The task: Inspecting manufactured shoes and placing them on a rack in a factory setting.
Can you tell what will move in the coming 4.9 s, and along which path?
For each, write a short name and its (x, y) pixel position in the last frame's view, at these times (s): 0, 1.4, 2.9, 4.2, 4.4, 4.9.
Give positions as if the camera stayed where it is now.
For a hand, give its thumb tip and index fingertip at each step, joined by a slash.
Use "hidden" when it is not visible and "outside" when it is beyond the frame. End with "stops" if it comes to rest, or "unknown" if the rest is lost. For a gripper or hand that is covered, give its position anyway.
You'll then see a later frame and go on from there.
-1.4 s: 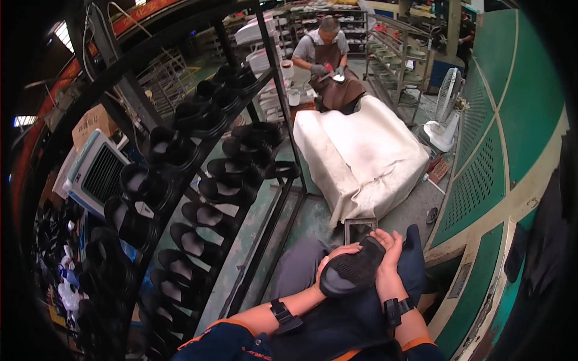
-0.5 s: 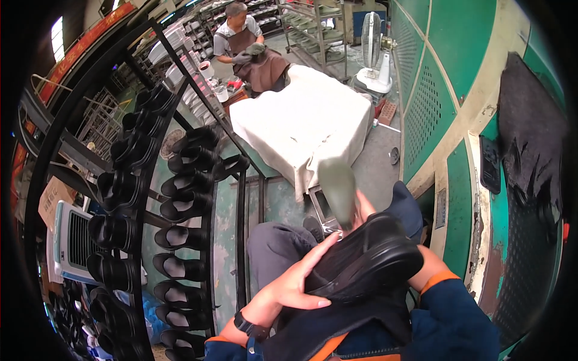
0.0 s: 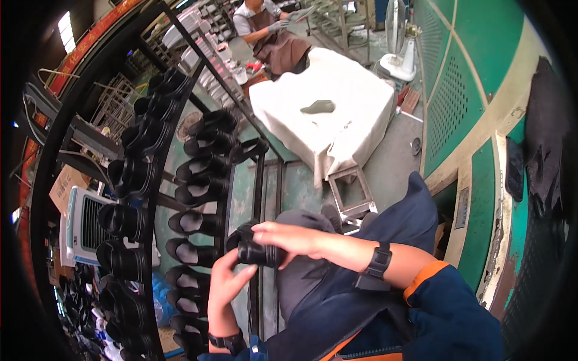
black slip-on shoe: (256, 247) (246, 182) stops
black slip-on shoe: hidden hidden (547, 271) (372, 256) (354, 250) (344, 255)
left hand: (254, 265)/(250, 248) (308, 213)/(308, 206) (291, 204)/(290, 201) (354, 245)/(377, 255) (342, 235)/(357, 235) (333, 243)/(340, 236)
right hand: (259, 235)/(256, 234) (290, 219)/(283, 212) unknown

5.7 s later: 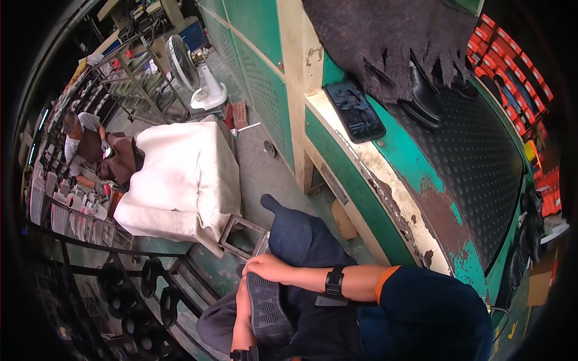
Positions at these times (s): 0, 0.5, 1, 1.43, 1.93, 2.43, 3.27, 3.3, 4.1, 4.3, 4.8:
black slip-on shoe: (269, 309) (271, 308) (272, 308) (265, 311) (265, 315) (266, 316) (269, 333) (269, 334) (235, 317) (245, 329) (263, 324)
left hand: (245, 277)/(253, 275) (234, 277)/(244, 267) (239, 277)/(247, 268) (230, 278)/(251, 272) (220, 275)/(235, 265) (230, 284)/(241, 277) (226, 305)/(233, 302) (226, 307)/(233, 303) (231, 308)/(206, 302) (216, 344)/(204, 316) (253, 348)/(255, 323)
right hand: (249, 265)/(246, 274) (249, 266)/(248, 274) (254, 266)/(254, 273) (236, 272)/(241, 273) (233, 283)/(235, 286) (236, 288)/(237, 290) (231, 312)/(231, 311) (231, 313)/(230, 312) (215, 248)/(210, 259) (211, 259)/(202, 273) (237, 260)/(234, 266)

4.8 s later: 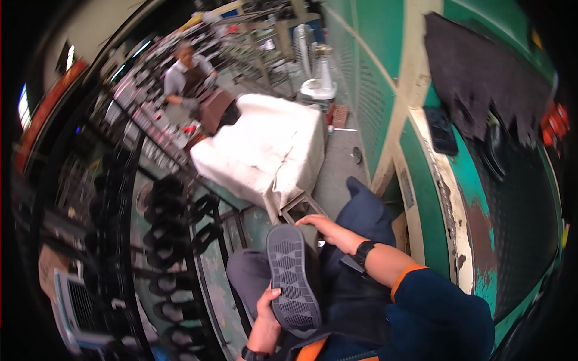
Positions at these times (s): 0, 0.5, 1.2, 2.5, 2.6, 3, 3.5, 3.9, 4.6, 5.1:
black slip-on shoe: (293, 280) (214, 274) (248, 319) outside outside hidden hidden hidden hidden hidden
black slip-on shoe: hidden hidden hidden hidden hidden hidden (520, 146) (522, 155) (542, 207) (558, 179)
green shoe last: (309, 238) (266, 192) (216, 223) hidden hidden hidden hidden hidden hidden hidden
left hand: (275, 291)/(289, 274) (214, 308)/(212, 270) (245, 317)/(244, 314) outside outside (215, 322)/(215, 319) (246, 246)/(241, 241) (247, 237)/(245, 234) (249, 236)/(247, 231) (283, 209)/(284, 188)
right hand: (302, 218)/(295, 222) (293, 185)/(277, 199) (239, 298)/(238, 302) (282, 261)/(279, 269) (281, 265)/(277, 274) (219, 235)/(221, 238) (522, 107)/(521, 108) (514, 129)/(520, 136) (520, 186)/(537, 182) unknown

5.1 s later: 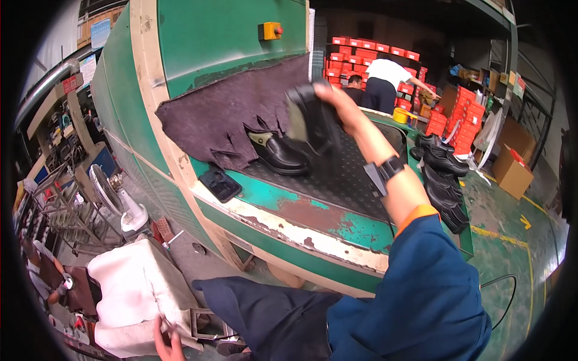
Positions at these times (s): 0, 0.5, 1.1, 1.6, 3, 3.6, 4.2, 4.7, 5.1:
black slip-on shoe: (314, 122) (229, 332) (239, 346) (245, 354) (233, 336) (236, 342) outside outside (212, 347)
left hand: (175, 331)/(162, 318) (209, 347)/(219, 329) (228, 355)/(234, 345) (225, 357)/(231, 347) (194, 322)/(200, 318) (194, 336)/(201, 331) (221, 351)/(217, 343) outside/(211, 359) outside/(192, 337)
right hand: (316, 88)/(305, 88) (187, 285)/(186, 295) (208, 311)/(211, 321) (212, 317)/(217, 326) (184, 334)/(190, 338) (192, 331)/(197, 340) (209, 348)/(214, 350) (206, 356)/(209, 356) (185, 314)/(187, 331)

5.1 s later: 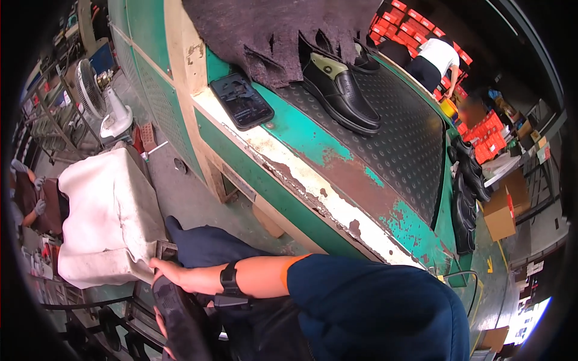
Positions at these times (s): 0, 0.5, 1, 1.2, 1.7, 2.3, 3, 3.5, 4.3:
black slip-on shoe: (185, 323) (194, 354) (203, 351) hidden outside (118, 328) (128, 346) stops
green shoe last: hidden hidden (206, 289) (168, 301) (86, 266) (86, 266) hidden hidden hidden
left hand: (162, 345)/(161, 310) (178, 360)/(154, 349) outside/(188, 354) unknown
right hand: (152, 265)/(153, 287) (144, 283)/(140, 304) (173, 286)/(179, 296) (183, 299)/(175, 314) (136, 358)/outside (146, 288)/(146, 291) (175, 298)/(168, 298) (178, 309)/(174, 306) (164, 113)/(147, 97)

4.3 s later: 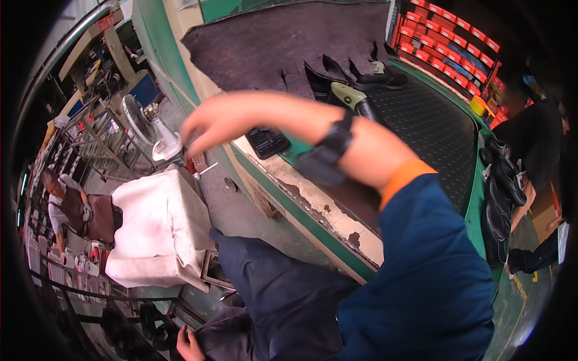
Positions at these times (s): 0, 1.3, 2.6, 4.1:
black slip-on shoe: (357, 106) (252, 306) (249, 332) (219, 330)
left hand: (189, 330)/(185, 327) (229, 325)/(228, 306) (201, 308)/(214, 297) outside/(197, 329)
right hand: (196, 154)/(184, 141) (220, 254)/(220, 263) (208, 314)/(213, 315) (186, 271)/(181, 288)

